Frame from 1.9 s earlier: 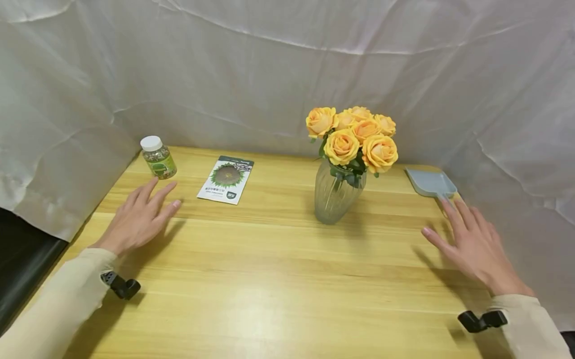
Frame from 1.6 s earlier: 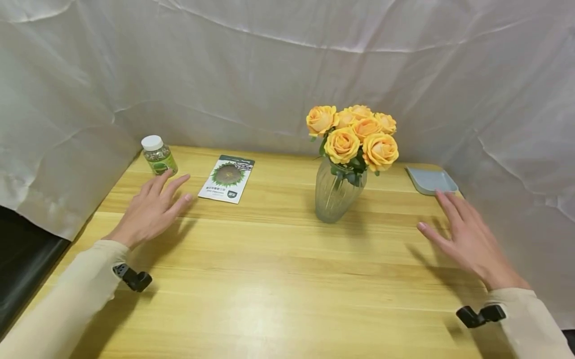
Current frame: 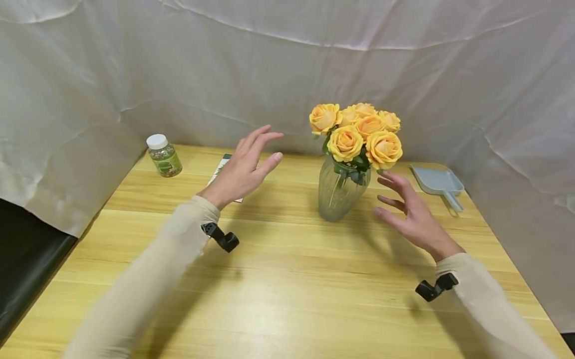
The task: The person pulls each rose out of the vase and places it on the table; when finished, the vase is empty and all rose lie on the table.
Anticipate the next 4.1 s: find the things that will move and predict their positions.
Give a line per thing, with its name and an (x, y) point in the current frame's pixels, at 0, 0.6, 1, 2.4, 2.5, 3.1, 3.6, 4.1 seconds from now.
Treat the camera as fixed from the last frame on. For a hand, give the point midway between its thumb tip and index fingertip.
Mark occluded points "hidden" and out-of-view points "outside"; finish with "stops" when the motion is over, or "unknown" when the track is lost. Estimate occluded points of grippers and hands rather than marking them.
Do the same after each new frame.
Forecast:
yellow rose: (323, 119) (323, 119) (323, 119) (309, 96) (302, 89) (263, 52) (217, 29) (205, 57)
left hand: (283, 145) (311, 144) (323, 145) (322, 123) (317, 116) (291, 82) (255, 59) (230, 88)
right hand: (381, 190) (368, 189) (365, 187) (359, 188) stops

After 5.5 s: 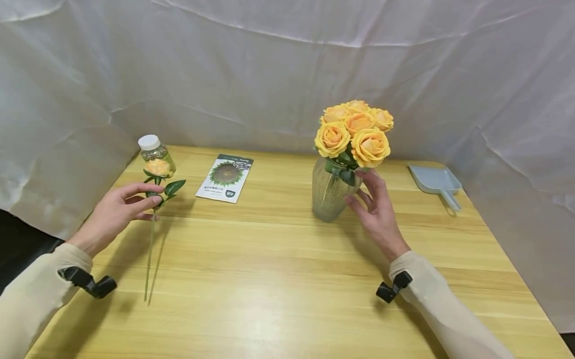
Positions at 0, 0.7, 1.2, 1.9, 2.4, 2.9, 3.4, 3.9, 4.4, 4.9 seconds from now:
yellow rose: (158, 169) (148, 196) (147, 195) (147, 196) (141, 196) stops
yellow rose: (332, 139) (332, 139) (332, 139) (332, 139) (332, 139) (332, 139) (332, 139) (332, 139) (334, 139) (325, 125)
left hand: (165, 194) (152, 219) (150, 219) (146, 221) (146, 202) (199, 186) (270, 176) (320, 171) (334, 163) (332, 149)

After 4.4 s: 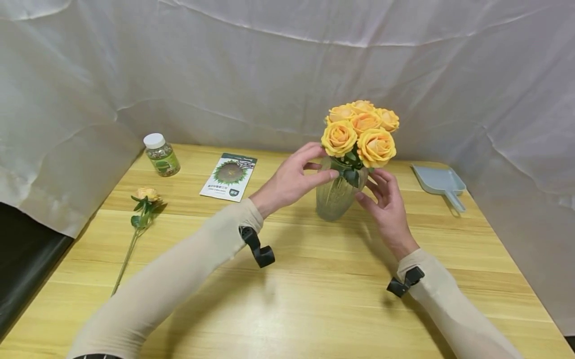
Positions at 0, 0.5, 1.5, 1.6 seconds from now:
yellow rose: (340, 139) (330, 124) (268, 59) hidden
left hand: (339, 163) (337, 149) (294, 91) unknown

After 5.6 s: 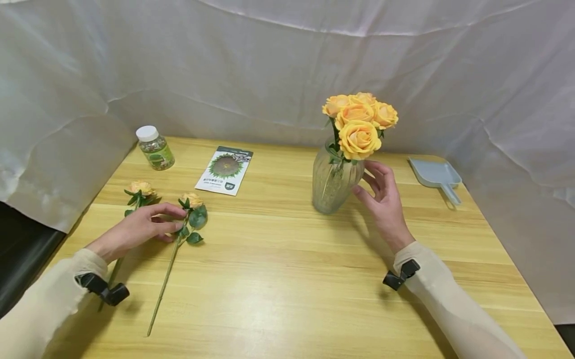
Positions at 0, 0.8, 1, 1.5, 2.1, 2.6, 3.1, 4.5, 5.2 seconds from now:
yellow rose: (359, 140) (359, 140) (359, 140) (359, 140) (359, 140) (362, 140) (337, 129) (293, 68) (205, 22)
left hand: (187, 220) (194, 194) (208, 190) (250, 181) (317, 174) (355, 175) (343, 165) (312, 102) (249, 52)

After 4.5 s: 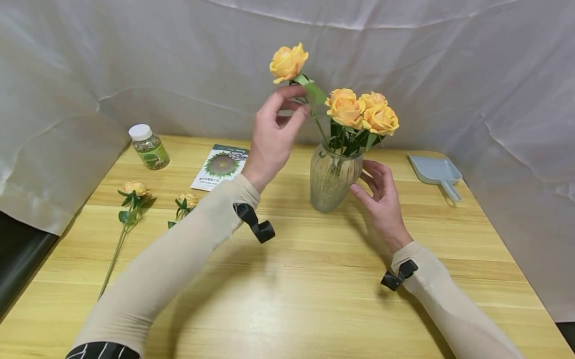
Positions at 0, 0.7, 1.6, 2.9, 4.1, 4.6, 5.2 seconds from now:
yellow rose: (288, 63) (195, 15) (185, 75) (234, 193) (238, 202) stops
left hand: (308, 98) (241, 47) (212, 110) (242, 215) (244, 224) (241, 225) (237, 202)

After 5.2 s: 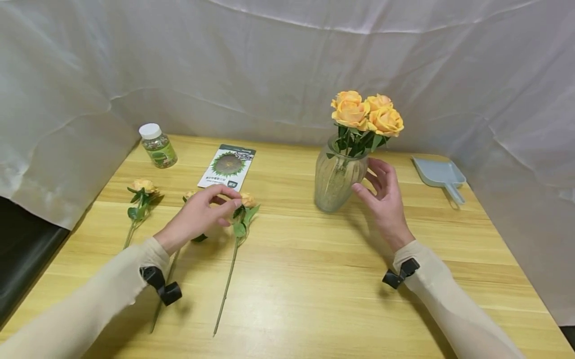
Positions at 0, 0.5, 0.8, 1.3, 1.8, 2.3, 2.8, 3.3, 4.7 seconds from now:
yellow rose: (351, 113) (351, 113) (351, 113) (351, 113) (349, 107) (331, 72) (266, 21) (210, 19) (290, 183)
left hand: (243, 200) (290, 171) (319, 159) (347, 143) (357, 140) (340, 109) (293, 63) (242, 61) (291, 208)

